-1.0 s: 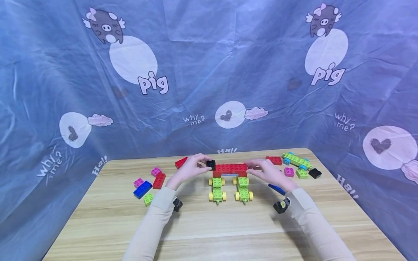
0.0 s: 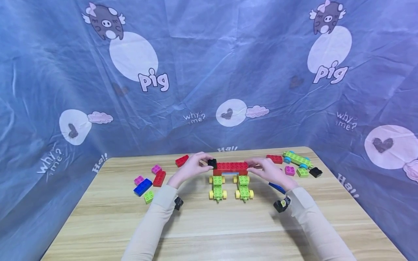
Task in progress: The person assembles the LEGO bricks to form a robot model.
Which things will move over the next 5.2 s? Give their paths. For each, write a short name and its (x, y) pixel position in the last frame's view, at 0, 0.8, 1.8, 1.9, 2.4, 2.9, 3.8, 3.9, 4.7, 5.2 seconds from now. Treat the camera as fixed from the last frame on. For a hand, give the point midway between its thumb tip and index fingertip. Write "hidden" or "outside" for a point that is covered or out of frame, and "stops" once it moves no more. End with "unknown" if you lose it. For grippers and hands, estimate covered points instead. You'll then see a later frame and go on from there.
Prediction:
right hand: (250, 168) (250, 168) (251, 168) (251, 168) (252, 168) (273, 163) (320, 173) (320, 175) (325, 178) (323, 181)

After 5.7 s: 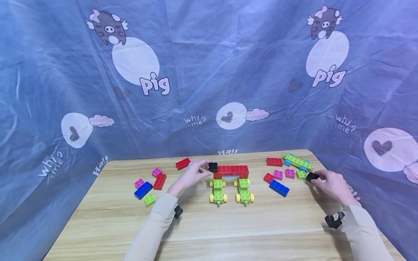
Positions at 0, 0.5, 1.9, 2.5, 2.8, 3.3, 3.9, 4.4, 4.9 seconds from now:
black square brick: (312, 177) (311, 172) (264, 163) (254, 164) (252, 165) (249, 166) stops
right hand: (320, 179) (318, 174) (270, 165) (260, 165) (257, 165) (255, 166) stops

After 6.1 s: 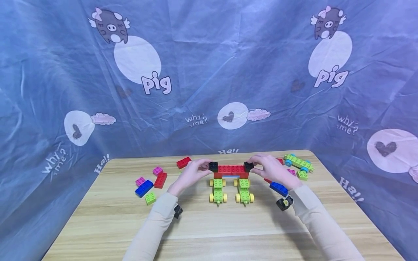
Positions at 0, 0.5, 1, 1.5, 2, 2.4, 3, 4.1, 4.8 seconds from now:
lime green square brick: (150, 198) (150, 198) (150, 198) (150, 198) (150, 198) hidden hidden (157, 200) (159, 201)
left hand: (216, 168) (216, 169) (216, 169) (216, 169) (212, 170) (199, 178) (173, 189) (163, 201) (160, 203)

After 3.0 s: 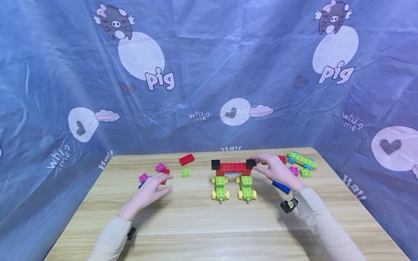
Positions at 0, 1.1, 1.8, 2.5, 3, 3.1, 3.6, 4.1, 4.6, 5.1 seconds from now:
lime green square brick: hidden (160, 195) (161, 195) (163, 196) (164, 196) (165, 195) (174, 185) (188, 168) (208, 162) (222, 159)
left hand: (175, 185) (165, 196) (163, 198) (163, 199) (165, 198) (165, 197) (175, 185) (189, 171) (209, 164) (224, 160)

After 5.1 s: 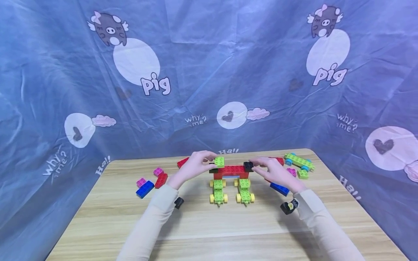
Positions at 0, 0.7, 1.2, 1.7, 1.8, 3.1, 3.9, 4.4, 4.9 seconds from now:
lime green square brick: (219, 162) (226, 164) (227, 165) stops
left hand: (222, 163) (228, 165) stops

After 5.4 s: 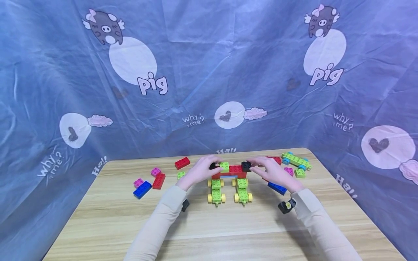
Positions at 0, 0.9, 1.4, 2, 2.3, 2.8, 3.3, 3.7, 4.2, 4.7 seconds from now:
lime green square brick: (300, 173) (300, 173) (300, 173) (299, 174) (300, 176) (300, 181) (301, 183) (298, 179) (288, 170) (275, 164)
right hand: (253, 166) (278, 161) (303, 169) (307, 177) (307, 178) (307, 184) (307, 185) (304, 180) (295, 172) (282, 166)

